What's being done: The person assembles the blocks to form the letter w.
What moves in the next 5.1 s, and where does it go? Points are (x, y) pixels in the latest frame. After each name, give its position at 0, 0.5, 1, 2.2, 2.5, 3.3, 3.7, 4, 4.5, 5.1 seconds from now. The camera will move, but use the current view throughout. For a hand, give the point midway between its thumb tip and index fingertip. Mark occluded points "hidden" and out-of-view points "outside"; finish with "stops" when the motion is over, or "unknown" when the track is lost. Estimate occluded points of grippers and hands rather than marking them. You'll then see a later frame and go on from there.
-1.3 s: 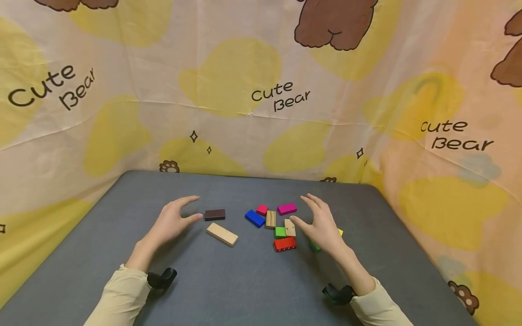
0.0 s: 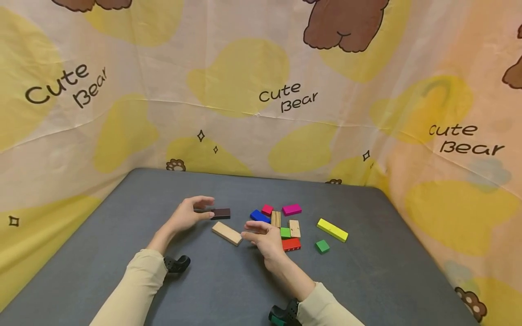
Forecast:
right hand: (240, 230) (234, 236) (234, 237) (238, 242) (237, 245) (231, 247) stops

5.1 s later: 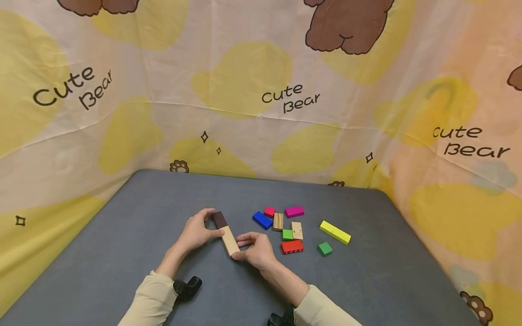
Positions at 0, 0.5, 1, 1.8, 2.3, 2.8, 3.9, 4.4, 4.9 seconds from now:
right hand: (231, 250) (232, 250) (231, 250) (274, 219) (287, 224) (289, 230) (284, 233) stops

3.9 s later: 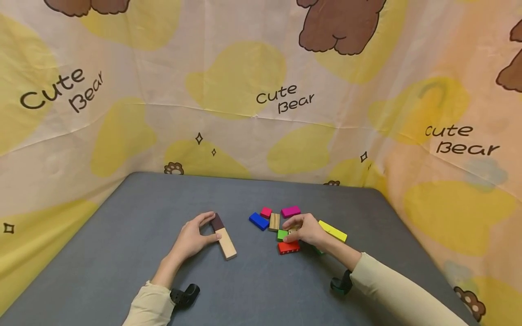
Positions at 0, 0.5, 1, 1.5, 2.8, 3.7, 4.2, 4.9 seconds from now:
light green square block: (282, 235) (281, 233) (281, 234) (281, 233) (256, 243) (243, 259) stops
right hand: (280, 234) (278, 234) (278, 234) (279, 232) (254, 243) (240, 258) stops

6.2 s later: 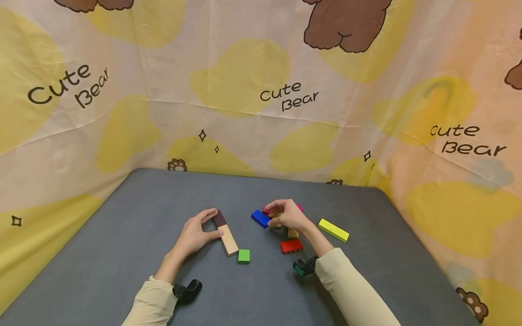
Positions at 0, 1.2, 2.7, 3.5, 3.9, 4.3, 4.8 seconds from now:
blue block: (261, 218) (260, 222) (262, 220) (265, 218) (266, 220) (261, 231) (257, 236)
right hand: (263, 218) (259, 222) (261, 220) (263, 216) (264, 219) (260, 229) (256, 235)

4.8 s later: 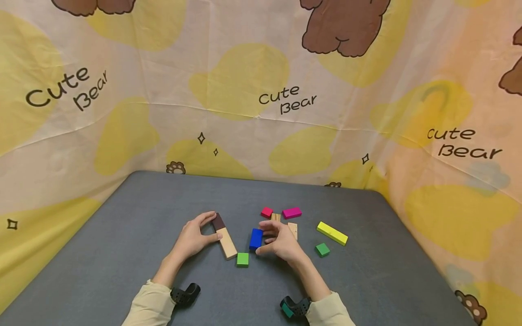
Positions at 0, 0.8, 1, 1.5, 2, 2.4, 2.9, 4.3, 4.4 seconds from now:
right hand: (255, 238) (253, 241) (254, 242) (254, 242) (254, 243) (254, 243) (255, 243) (274, 222) (275, 221)

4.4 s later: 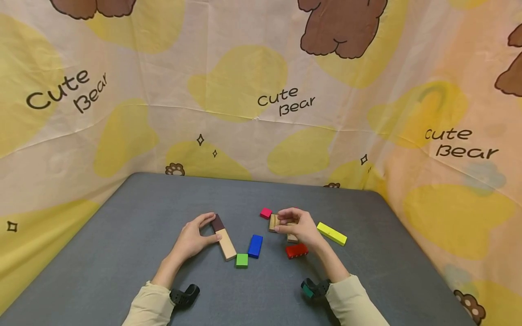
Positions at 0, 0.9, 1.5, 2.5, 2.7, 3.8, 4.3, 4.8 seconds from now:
striped wooden block: (273, 223) (273, 223) (274, 223) (272, 220) (267, 222) (262, 227) stops
right hand: (274, 222) (273, 219) (271, 223) (268, 220) (264, 222) (260, 224) stops

